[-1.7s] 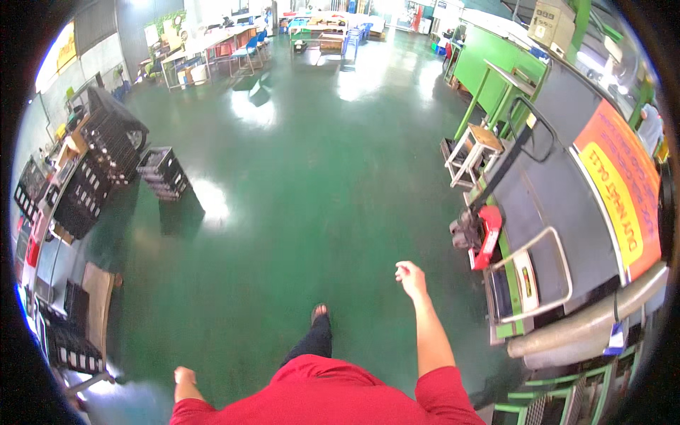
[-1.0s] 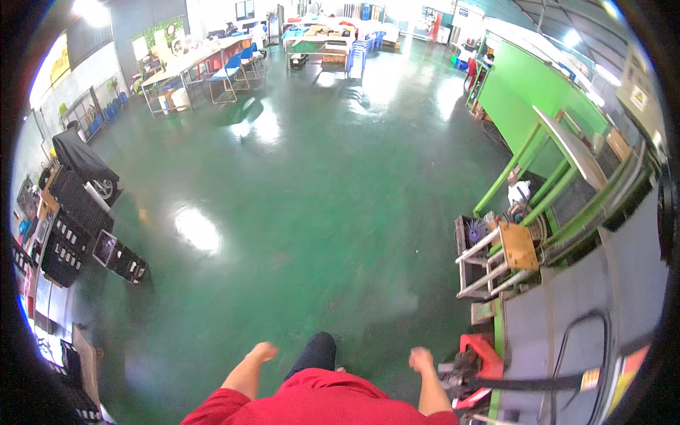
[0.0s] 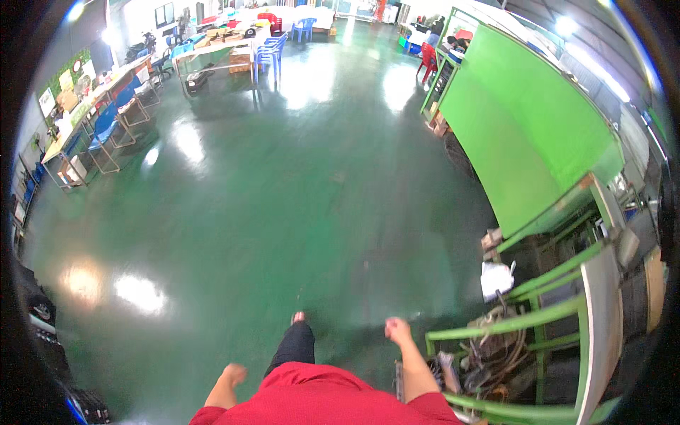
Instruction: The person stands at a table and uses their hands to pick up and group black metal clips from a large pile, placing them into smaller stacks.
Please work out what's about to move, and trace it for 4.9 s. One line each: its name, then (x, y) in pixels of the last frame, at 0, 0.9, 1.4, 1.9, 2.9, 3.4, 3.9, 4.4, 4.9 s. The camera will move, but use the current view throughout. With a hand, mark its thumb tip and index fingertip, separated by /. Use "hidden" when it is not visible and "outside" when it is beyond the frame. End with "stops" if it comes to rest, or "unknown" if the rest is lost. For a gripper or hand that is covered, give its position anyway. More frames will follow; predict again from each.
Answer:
left hand: (243, 376)/(241, 375) (337, 148)/(334, 151) (355, 97)/(353, 100) (369, 79)/(367, 81) (406, 64)/(404, 65) (457, 68)/(457, 68) (484, 79)/(484, 81) (498, 79)/(498, 80) (497, 78)/(497, 79)
right hand: (387, 323)/(386, 323) (419, 157)/(420, 160) (408, 99)/(408, 102) (415, 81)/(415, 83) (441, 64)/(440, 65) (469, 84)/(468, 85) (494, 97)/(494, 98) (499, 83)/(499, 84) (496, 80)/(496, 80)

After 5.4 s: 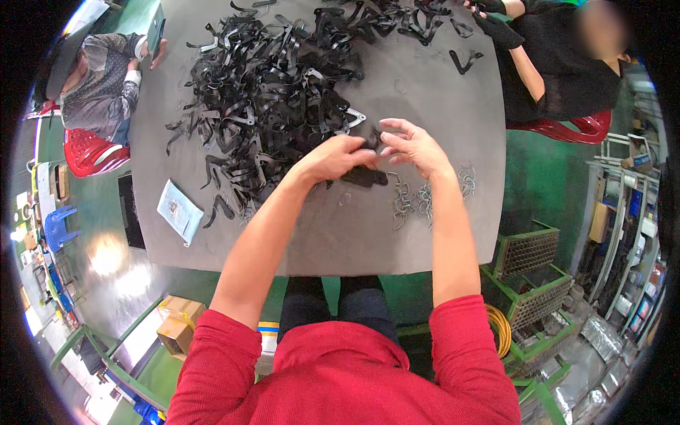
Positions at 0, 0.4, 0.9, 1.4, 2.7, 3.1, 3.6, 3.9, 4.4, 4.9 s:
stack of black metal clips: (371, 143) (337, 173) (310, 192) (295, 206) (302, 224) (292, 218) (299, 224) (274, 238) (243, 235) (228, 216)
black V-shaped metal clip: hidden hidden hidden hidden hidden hidden hidden hidden (311, 158) (268, 169)
left hand: (372, 157)/(372, 161) (334, 144)/(350, 156) (300, 181)/(310, 190) (277, 220)/(283, 216) (281, 217)/(291, 231) (275, 205)/(282, 209) (279, 220)/(289, 215) (246, 234)/(254, 236) (214, 232)/(225, 236) (200, 214)/(210, 217)
right hand: (384, 138)/(380, 137) (354, 170)/(352, 172) (327, 186)/(327, 188) (289, 184)/(289, 185) (301, 191)/(305, 184) (365, 162)/(363, 152) (274, 208)/(283, 204) (273, 180)/(277, 187) (314, 145)/(310, 150) (288, 164)/(286, 171)

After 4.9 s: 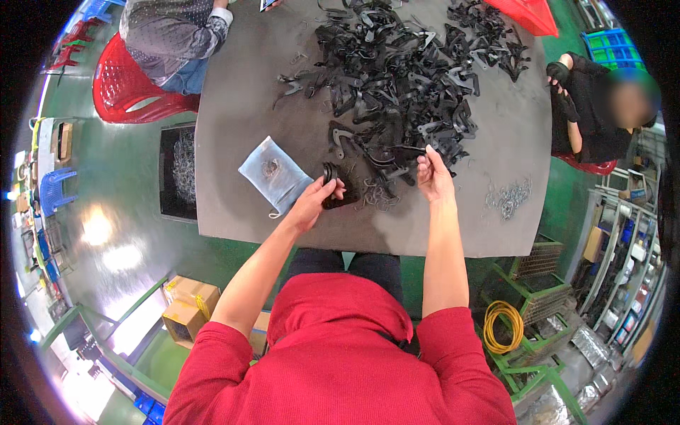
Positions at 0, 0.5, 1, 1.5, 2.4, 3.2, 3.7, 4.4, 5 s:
stack of black metal clips: (336, 189) (339, 179) (343, 204) (303, 207) (283, 206) (265, 195) (335, 193) (311, 176) (322, 177)
black V-shaped metal clip: (409, 150) (392, 184) hidden hidden hidden hidden hidden hidden hidden
left hand: (333, 180)/(341, 186) (341, 170)/(348, 174) (346, 212)/(351, 203) (299, 215)/(309, 202) (281, 206)/(289, 197) (257, 194)/(267, 192) (341, 192)/(344, 203) (312, 173)/(321, 176) (324, 179)/(332, 178)
right hand: (432, 149)/(429, 155) (399, 171)/(400, 179) (347, 200)/(356, 206) (350, 263)/(364, 232) (525, 256)/(568, 176) (346, 170)/(343, 167) (347, 180)/(343, 179) (355, 152)/(356, 164) (369, 131)/(364, 138)

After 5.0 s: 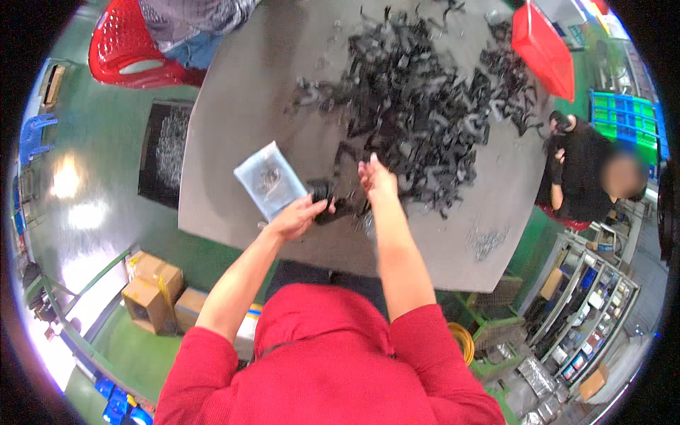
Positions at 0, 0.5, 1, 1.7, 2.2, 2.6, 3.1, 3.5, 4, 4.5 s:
stack of black metal clips: (323, 200) (323, 191) (313, 199) (322, 197) (324, 219) (318, 196) (340, 203) (335, 209) (322, 210) (345, 216)
black V-shaped metal clip: (344, 152) (344, 152) (344, 152) (336, 195) hidden hidden hidden hidden hidden hidden
left hand: (325, 203)/(333, 202) (323, 189)/(330, 189) (312, 200)/(319, 200) (323, 199)/(328, 195) (327, 229)/(329, 220) (321, 198)/(324, 197) (346, 215)/(351, 205) (333, 228)/(337, 217) (323, 229)/(326, 216) (346, 232)/(352, 217)
right hand: (374, 156)/(367, 162) (335, 196)/(341, 201) (342, 191)/(342, 185) (349, 185)/(339, 180) (365, 187)/(371, 179) (385, 190)/(377, 182) (363, 209)/(354, 197) (365, 204)/(367, 188) (347, 203)/(348, 194) (373, 213)/(376, 197)

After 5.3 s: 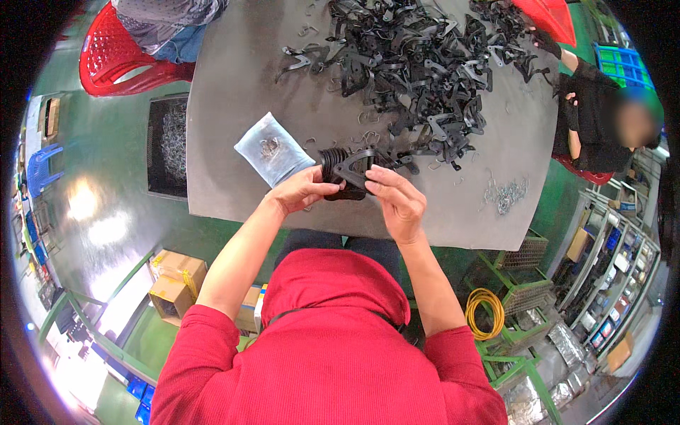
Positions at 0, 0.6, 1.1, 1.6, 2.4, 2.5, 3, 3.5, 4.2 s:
stack of black metal clips: (340, 173) (346, 177) (352, 174) (355, 177) (392, 188) (405, 190) (507, 115) (544, 50) (529, 5)
left hand: (338, 188)/(345, 176) (329, 177)/(347, 172) (355, 194)/(359, 174) (358, 203)/(358, 179) (380, 207)/(397, 171) (394, 205)/(411, 154) (391, 161)/(393, 112) (299, 173)/(298, 162) (297, 175)/(298, 166)
right hand: (377, 186)/(373, 181) (371, 218)/(365, 209) (385, 192)/(385, 180) (356, 171)/(362, 168) (400, 160)/(398, 165) (418, 159)/(412, 164) (535, 98)/(524, 107) (568, 33)/(559, 44) outside/(538, 6)

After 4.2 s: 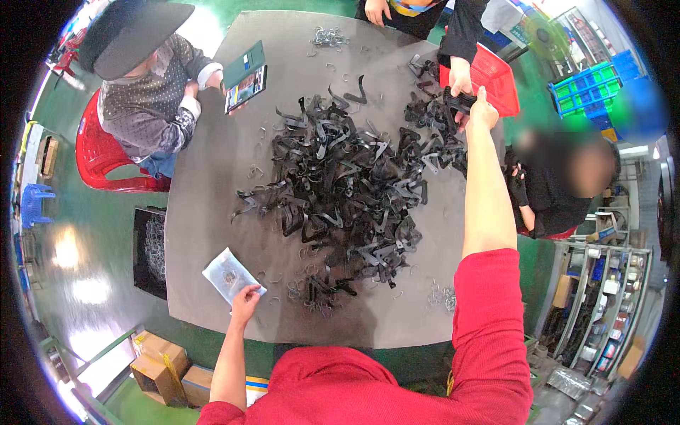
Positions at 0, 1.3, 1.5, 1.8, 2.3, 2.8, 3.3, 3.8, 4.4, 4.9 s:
stack of black metal clips: hidden (318, 297) (312, 300) (309, 309) (308, 309) (276, 283) (285, 287) (272, 288) (279, 290) (275, 285)
left hand: (256, 296)/(258, 288) (310, 293)/(312, 283) (308, 294)/(310, 288) (304, 302)/(308, 302) (301, 303)/(305, 303) (274, 279)/(279, 282) (284, 283)/(289, 287) (280, 291)/(285, 293) (277, 282)/(282, 287) (275, 281)/(280, 283)
right hand: (479, 84)/(471, 102) (332, 294)/(337, 285) (330, 295)/(336, 286) (322, 292)/(315, 295) (317, 292)/(312, 294) (312, 267)/(317, 269) (327, 283)/(330, 287) (325, 297)/(328, 302) (302, 291)/(302, 286) (364, 261)/(361, 257)

